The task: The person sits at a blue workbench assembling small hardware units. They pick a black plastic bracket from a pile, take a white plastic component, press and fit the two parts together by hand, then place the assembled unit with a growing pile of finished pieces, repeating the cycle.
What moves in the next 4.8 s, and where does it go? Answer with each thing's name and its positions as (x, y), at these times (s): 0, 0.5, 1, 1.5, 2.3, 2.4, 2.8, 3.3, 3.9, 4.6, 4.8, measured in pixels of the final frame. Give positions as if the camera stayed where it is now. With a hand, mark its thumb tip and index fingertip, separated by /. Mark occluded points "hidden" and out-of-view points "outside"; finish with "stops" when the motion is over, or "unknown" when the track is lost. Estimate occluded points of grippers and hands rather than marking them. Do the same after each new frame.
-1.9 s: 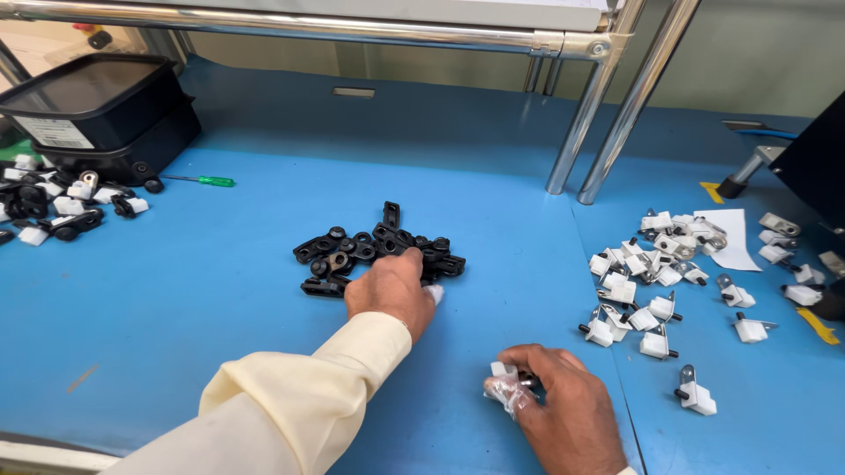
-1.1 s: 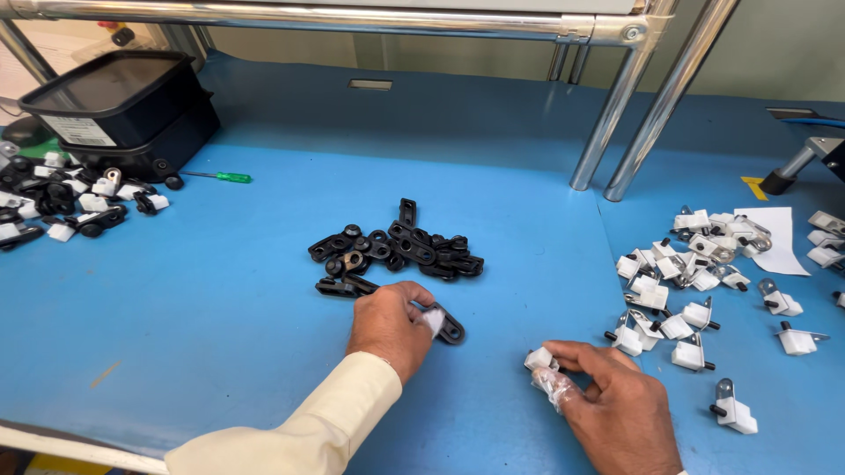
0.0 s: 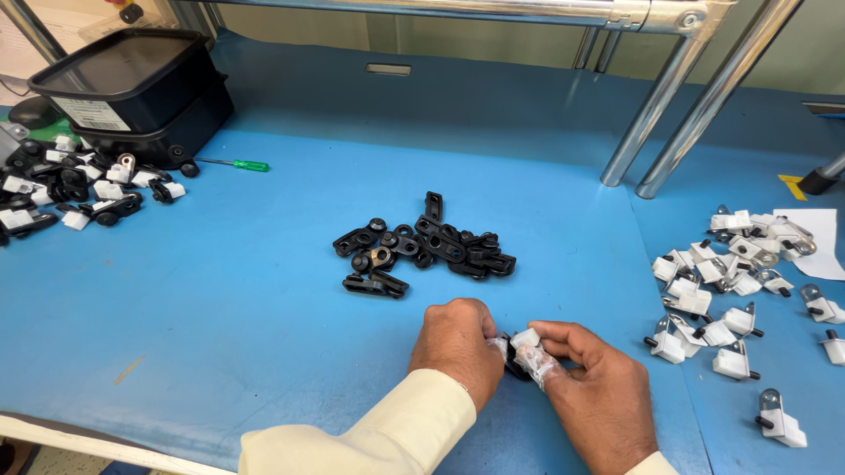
black plastic bracket: (514, 360) (508, 352) (504, 345) (499, 338) (502, 357) (500, 360) (507, 357) (498, 362) (498, 346) (493, 339) (493, 347)
white component with metal tab: (526, 342) (515, 340) (511, 347) (508, 337) (499, 333) (497, 333) (500, 333) (497, 336) (505, 336) stops
left hand: (496, 346)/(489, 344) (492, 346)/(484, 345) (488, 347)/(485, 343) (488, 361)/(492, 334) (485, 351)/(472, 346) (483, 353)/(469, 350) (481, 352)/(477, 349) (470, 351)/(474, 344) (484, 355)/(478, 342) (479, 360)/(478, 347) (476, 366)/(482, 355)
right hand: (536, 359)/(536, 329) (523, 352)/(527, 320) (526, 367)/(512, 326) (526, 353)/(513, 316) (507, 340)/(499, 309) (501, 340)/(498, 311) (524, 348)/(496, 305) (517, 352)/(494, 308) (512, 337)/(501, 317) (513, 325)/(501, 338) (510, 330)/(508, 349)

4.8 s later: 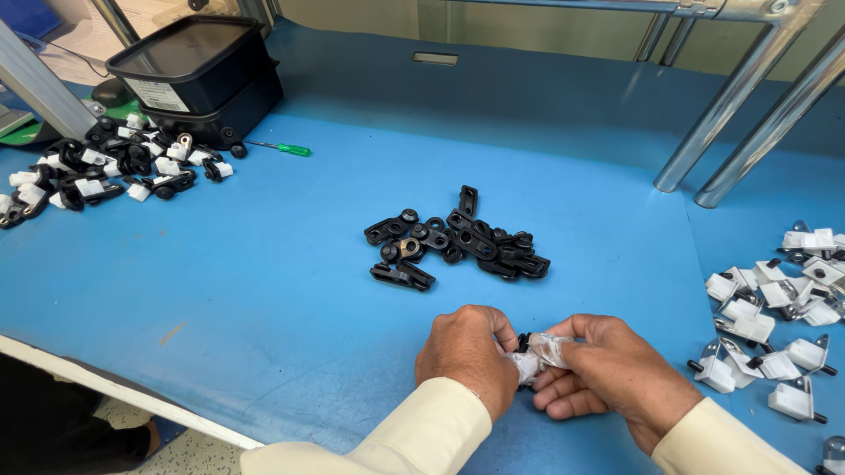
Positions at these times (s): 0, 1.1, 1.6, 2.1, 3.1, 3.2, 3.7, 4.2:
black plastic bracket: (524, 351) (517, 366) (512, 361) (517, 359) (496, 357) (490, 353) (514, 370) (504, 367)
white component with metal tab: (536, 347) (529, 359) (525, 353) (519, 349) (497, 354) (489, 341) (520, 364) (507, 355)
left hand: (504, 369)/(511, 358) (502, 396)/(508, 378) (516, 384)/(503, 364) (509, 381)/(504, 339) (486, 382)/(488, 340) (483, 379)/(486, 338) (505, 393)/(515, 356) (490, 388)/(496, 347)
right hand: (544, 336)/(540, 355) (541, 337)/(541, 351) (532, 339)/(533, 352) (538, 359)/(534, 376) (545, 410)/(528, 366) (541, 394)/(534, 363) (545, 363)/(531, 373) (545, 389)/(531, 366)

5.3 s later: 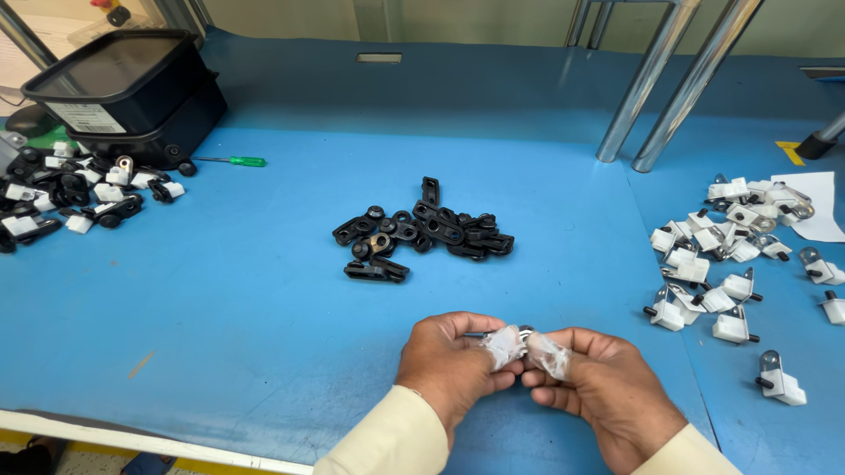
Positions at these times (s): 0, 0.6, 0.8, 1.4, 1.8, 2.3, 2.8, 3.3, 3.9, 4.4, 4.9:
black plastic bracket: (515, 338) (495, 336) (497, 330) (509, 317) (508, 316) (515, 311) (510, 309) (506, 315) (504, 313) (504, 311) (426, 298)
white component with metal tab: (510, 343) (504, 347) (504, 339) (511, 329) (508, 328) (515, 323) (510, 323) (499, 314) (496, 312) (507, 316) (424, 297)
left hand: (502, 342)/(505, 332) (504, 363)/(502, 336) (506, 354)/(497, 331) (508, 343)/(501, 333) (502, 345)/(497, 325) (510, 338)/(504, 326) (509, 337)/(502, 324) (502, 323)/(503, 326) (503, 319)/(499, 325) (522, 340)/(504, 304) (423, 319)/(427, 297)
right hand: (545, 342)/(532, 350) (535, 333)/(522, 338) (538, 321)/(522, 327) (531, 322)/(524, 333) (548, 316)/(530, 327) (543, 328)/(530, 329) (539, 332)/(527, 328) (534, 318)/(524, 329) (534, 331)/(521, 335) (551, 311)/(537, 308) (513, 315)/(506, 314)

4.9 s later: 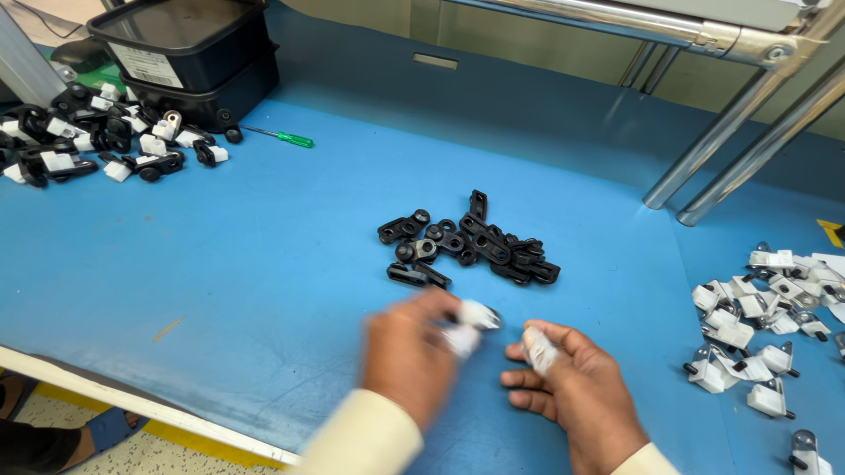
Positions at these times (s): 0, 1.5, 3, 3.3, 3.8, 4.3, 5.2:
black plastic bracket: (482, 318) (202, 177) stops
white component with metal tab: (477, 315) (212, 182) stops
black plastic bracket: (409, 276) (508, 327) (546, 394) (552, 396) (573, 400) (557, 393) (557, 386)
black plastic bracket: (432, 274) (493, 359) hidden hidden (481, 356) stops
white component with metal tab: (708, 375) (708, 375) (610, 322) (602, 321) (586, 385) (569, 390) (573, 379)
left hand: (444, 331)/(452, 310) (501, 330)/(502, 309) (530, 386)/(525, 372) (539, 378)/(528, 377) (547, 375)/(539, 383) (539, 375)/(540, 381) (540, 397)/(545, 365)
right hand: (532, 342)/(523, 339) (583, 362)/(588, 327) (621, 340)/(615, 295) (609, 334)/(606, 304) (593, 403)/(593, 371) (576, 414)/(570, 371) (584, 385)/(568, 364)

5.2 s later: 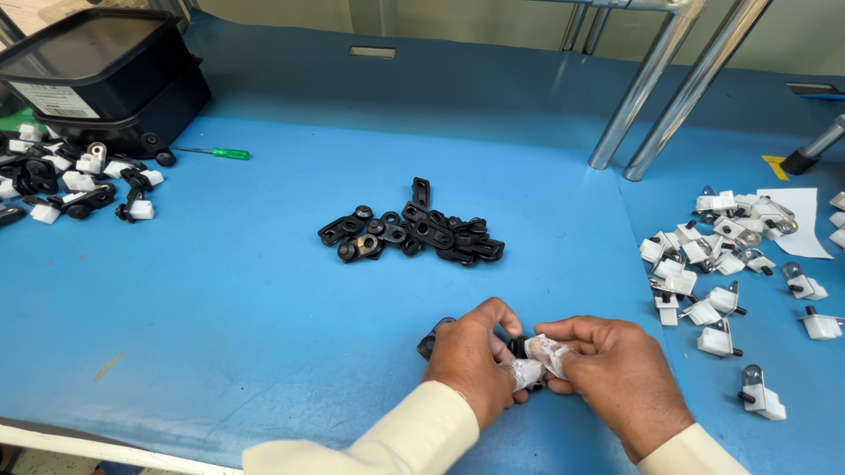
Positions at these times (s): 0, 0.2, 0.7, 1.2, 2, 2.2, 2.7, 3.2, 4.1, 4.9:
black plastic bracket: (522, 359) (521, 359) (522, 357) (522, 351) (527, 332) (526, 338) (519, 345) (501, 335) (500, 332) (504, 325)
white component with metal tab: (536, 350) (533, 348) (533, 346) (535, 346) (534, 319) (532, 327) (525, 335) (505, 324) stops
left hand: (512, 371)/(514, 339) (503, 373)/(501, 361) (522, 368)/(514, 368) (534, 376)/(516, 365) (521, 353)/(528, 310) (518, 362)/(525, 315) (513, 369)/(520, 322) (496, 361)/(500, 312) (495, 357)/(498, 309) (505, 347)/(498, 307)
right hand: (556, 353)/(540, 335) (546, 348)/(535, 333) (545, 336)/(535, 338) (542, 336)/(536, 336) (555, 333)/(542, 348) (555, 334)/(537, 343) (549, 330)/(522, 350) (543, 338)/(524, 346) (546, 341)/(523, 354) (546, 357)/(528, 346)

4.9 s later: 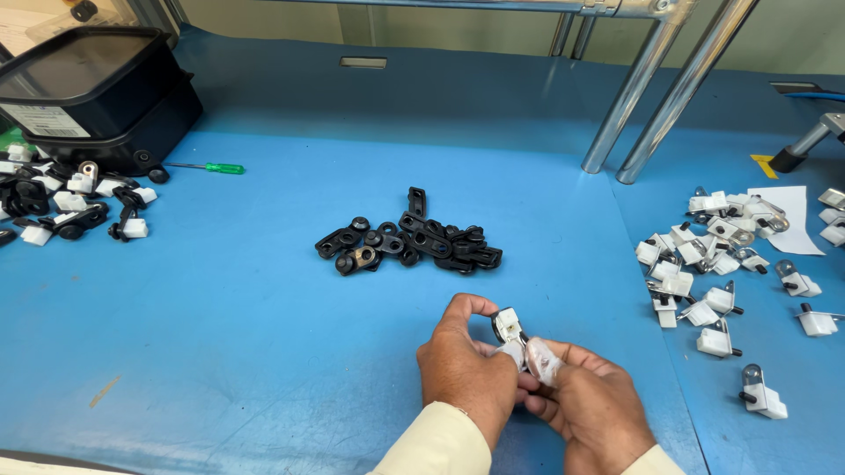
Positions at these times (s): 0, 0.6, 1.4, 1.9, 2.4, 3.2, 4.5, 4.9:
black plastic bracket: (504, 331) (508, 341) (522, 335) (522, 325) (532, 333) (533, 332) (206, 232) hidden
white component with metal tab: (507, 325) (518, 339) (522, 335) (525, 337) (528, 341) (526, 337) (197, 234) hidden
left hand: (506, 353)/(497, 314) (523, 342)/(506, 314) (523, 326)/(515, 320) (513, 346)/(515, 323) (509, 352)/(520, 340) (512, 347)/(519, 343) (192, 260)/(193, 235) (112, 230)/(103, 207)
right hand: (547, 362)/(529, 351) (554, 355)/(542, 356) (570, 324)/(541, 341) (563, 331)/(545, 334) (557, 352)/(537, 343) (552, 361)/(531, 351) (518, 354)/(506, 349) (497, 360)/(494, 330)

